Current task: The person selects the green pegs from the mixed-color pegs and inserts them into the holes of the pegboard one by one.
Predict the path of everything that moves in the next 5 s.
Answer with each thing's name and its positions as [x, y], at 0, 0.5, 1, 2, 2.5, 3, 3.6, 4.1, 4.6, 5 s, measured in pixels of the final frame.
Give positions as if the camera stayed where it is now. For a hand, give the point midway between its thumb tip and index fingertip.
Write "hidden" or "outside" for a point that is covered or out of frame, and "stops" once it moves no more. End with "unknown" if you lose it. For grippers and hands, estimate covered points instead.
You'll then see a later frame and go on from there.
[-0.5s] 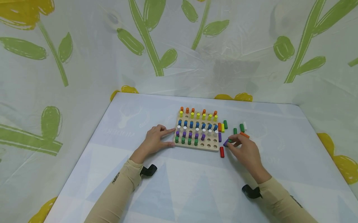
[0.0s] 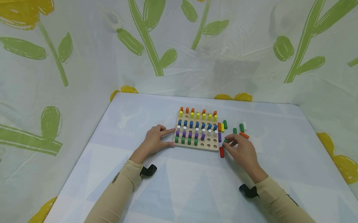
green peg: [227, 141] [222, 140] [217, 141] [205, 142] stops
right hand: [224, 143] [220, 142] [215, 143] [204, 143] [202, 144] [206, 144] [213, 142] [222, 138] [227, 136] [233, 134]

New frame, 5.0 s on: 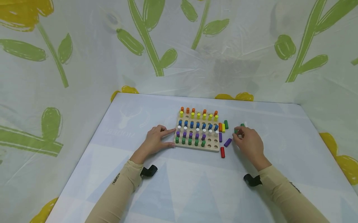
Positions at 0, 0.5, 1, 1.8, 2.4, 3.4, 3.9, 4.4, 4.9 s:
green peg: [236, 132] [236, 131] [236, 131] [237, 130] [237, 130] [231, 134] [227, 135] [223, 138] [217, 141]
right hand: [234, 134] [236, 131] [235, 133] [236, 131] [236, 132] [230, 136] [226, 138] [221, 140] [215, 143]

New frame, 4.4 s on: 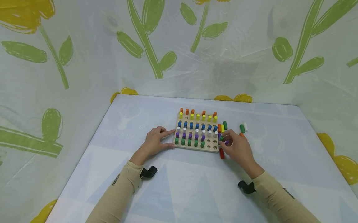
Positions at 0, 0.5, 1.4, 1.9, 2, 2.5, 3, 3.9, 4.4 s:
green peg: [222, 139] [217, 142] [210, 145] stops
right hand: [220, 141] [215, 144] [210, 146] [213, 143] [215, 143] [220, 140] [224, 136] [228, 129] [227, 126]

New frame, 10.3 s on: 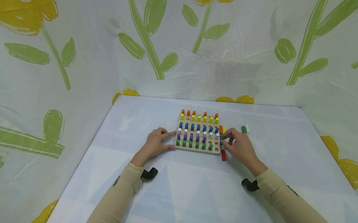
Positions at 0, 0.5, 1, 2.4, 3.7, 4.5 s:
green peg: [223, 137] [220, 143] [218, 146] stops
right hand: [222, 140] [219, 146] [217, 148] [227, 140] [241, 132] [244, 130]

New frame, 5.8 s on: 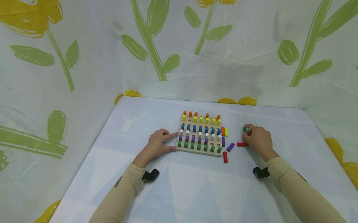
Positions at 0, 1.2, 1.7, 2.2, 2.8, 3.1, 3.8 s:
green peg: [245, 129] [245, 128] [243, 130] [240, 133] [236, 135] [232, 137] [225, 140]
right hand: [245, 131] [245, 130] [242, 132] [238, 135] [234, 137] [230, 139] [224, 142]

